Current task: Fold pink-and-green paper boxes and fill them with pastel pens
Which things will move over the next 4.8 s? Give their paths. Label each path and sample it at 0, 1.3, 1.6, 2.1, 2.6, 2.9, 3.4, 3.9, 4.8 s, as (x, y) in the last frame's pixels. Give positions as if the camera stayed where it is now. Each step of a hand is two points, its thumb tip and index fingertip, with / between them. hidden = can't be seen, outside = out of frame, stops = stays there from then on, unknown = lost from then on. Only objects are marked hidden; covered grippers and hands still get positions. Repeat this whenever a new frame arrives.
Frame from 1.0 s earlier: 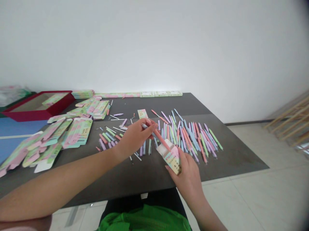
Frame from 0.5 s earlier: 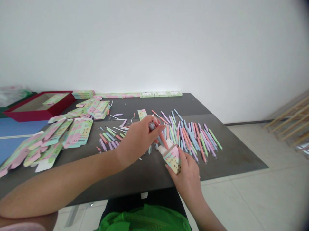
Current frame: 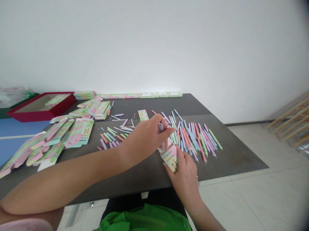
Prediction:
pink-and-green paper box: (171, 159) (185, 153) (186, 154) (182, 155) (178, 158) (185, 158) (192, 160) (188, 159) (183, 161)
green and blue pen pair: (150, 144) (150, 144) (150, 142) (158, 116) (171, 141) hidden hidden hidden hidden
pastel blue pen: hidden (156, 141) (156, 141) (156, 141) (156, 141) (156, 141) (163, 140) (165, 124) (173, 148)
left hand: (173, 130)/(165, 131) (146, 137)/(143, 141) (147, 143)/(150, 146) (153, 125)/(153, 124) (172, 151)/(173, 146) (157, 126)/(160, 123) (161, 143)/(163, 146) (161, 123)/(160, 120) (172, 150)/(174, 142)
right hand: (168, 162)/(176, 148) (175, 159)/(191, 145) (177, 159)/(192, 144) (174, 160)/(189, 146) (170, 162)/(183, 148) (176, 163)/(193, 149) (180, 167)/(199, 152) (178, 165)/(195, 152) (175, 165)/(191, 152)

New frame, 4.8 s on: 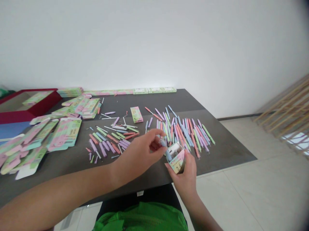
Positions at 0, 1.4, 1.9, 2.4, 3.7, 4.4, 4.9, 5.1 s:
pink-and-green paper box: (176, 158) (176, 158) (181, 164) hidden (190, 156) (178, 161) (174, 163) (173, 163)
coral pink pen: hidden hidden (161, 130) (161, 130) (159, 131) (155, 157) (154, 162) (156, 164)
left hand: (164, 149)/(166, 141) (168, 161)/(175, 152) (160, 164)/(171, 151) (158, 150)/(164, 138) (158, 135)/(154, 135) (139, 160)/(149, 160) (146, 163)/(149, 170) (154, 164)/(153, 173)
right hand: (169, 163)/(184, 150) (169, 162)/(183, 150) (170, 167)/(188, 157) unknown

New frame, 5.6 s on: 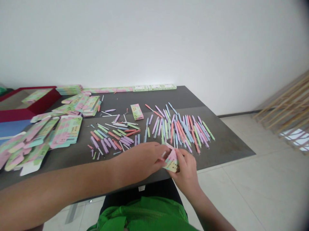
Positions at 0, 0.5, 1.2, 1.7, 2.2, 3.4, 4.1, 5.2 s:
pink-and-green paper box: (171, 160) (174, 157) (175, 155) (169, 154) (168, 155) (167, 157) (163, 159) (163, 147)
left hand: (164, 162)/(167, 158) (168, 152)/(171, 145) (167, 155)/(175, 149) (167, 151)/(170, 142) (167, 152)/(172, 145) (164, 156)/(172, 147) (153, 156)/(154, 137) (161, 170)/(158, 147)
right hand: (171, 164)/(174, 151) (169, 161)/(180, 148) (167, 158)/(180, 145) (163, 160)/(177, 144) (164, 160)/(168, 149) (164, 158)/(171, 141) (156, 159)/(168, 137) (166, 132)/(165, 131)

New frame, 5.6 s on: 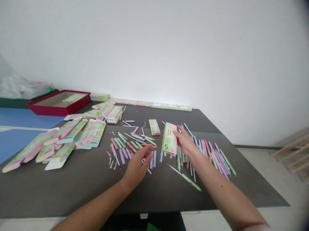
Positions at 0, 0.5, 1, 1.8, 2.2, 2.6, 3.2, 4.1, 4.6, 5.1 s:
pink-and-green paper box: (170, 139) (156, 126) (154, 116) stops
pink-and-green paper box: (93, 133) (93, 133) (93, 133) (103, 128) (150, 159) (173, 153) (178, 149) (186, 151) (192, 148) (194, 147)
left hand: (151, 155)/(153, 147) (147, 154)/(151, 148) (151, 158)/(155, 153) (99, 137)/(95, 128) (133, 146)/(143, 122) (172, 190)/(170, 170) (169, 175)/(165, 161) (167, 164)/(165, 169) (171, 165)/(167, 161) (170, 161)/(169, 162)
right hand: (173, 131)/(175, 126) (153, 123)/(156, 122) (150, 121)/(153, 119) (152, 130)/(150, 125) (147, 165)/(143, 157) (172, 151)/(166, 149) (179, 150)/(172, 143) (187, 152)/(183, 141) (188, 152)/(192, 143) (186, 151)/(192, 143)

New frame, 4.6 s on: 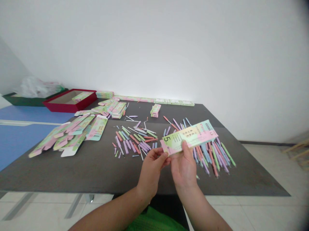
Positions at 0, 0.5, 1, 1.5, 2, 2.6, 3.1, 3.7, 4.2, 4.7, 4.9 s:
pink-and-green paper box: (188, 137) (190, 137) (187, 136) (185, 138) (186, 138) (173, 143) (151, 140) (156, 156) (152, 157) (148, 159) (145, 160)
left hand: (168, 152)/(165, 150) (168, 149)/(168, 151) (167, 153)/(166, 153) (169, 157)/(164, 141) (169, 157)/(164, 142) (158, 145)/(161, 144) (157, 146)/(159, 143) (163, 169)/(165, 144) (160, 170)/(161, 146) (163, 169)/(163, 149) (160, 165)/(162, 148)
right hand: (184, 140)/(189, 133) (183, 140)/(189, 133) (183, 138)/(185, 129) (183, 139)/(183, 130) (184, 140)/(184, 130) (174, 141)/(168, 138) (164, 163)/(178, 139) (172, 169)/(172, 144) (175, 160)/(173, 144) (172, 156)/(172, 144) (168, 157)/(168, 145)

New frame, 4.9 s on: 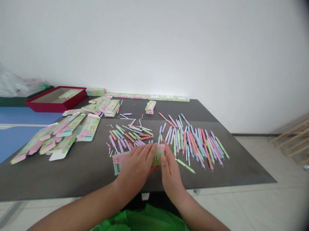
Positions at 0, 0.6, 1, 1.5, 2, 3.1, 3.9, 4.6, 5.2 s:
pink-and-green paper box: (140, 159) (151, 157) (173, 160) (213, 175) (220, 175) (210, 170) (187, 163) (185, 164) (188, 163)
bunch of green and blue pens: hidden hidden hidden hidden (177, 142) (167, 112) (168, 132) (168, 132) (171, 134)
left hand: (156, 163)/(158, 146) (161, 168)/(172, 154) (175, 168)/(177, 157) (176, 138)/(177, 136) (174, 142)/(180, 145) (171, 115)/(170, 117) (168, 123)/(169, 124) (171, 131)/(172, 132) (180, 139)/(177, 137)
right hand: (163, 155)/(163, 142) (169, 160)/(167, 152) (185, 174)/(181, 164) (203, 184)/(199, 174) (209, 182)/(204, 173) (203, 174)/(197, 168) (193, 176)/(189, 157) (196, 175)/(192, 159) (196, 173)/(195, 158)

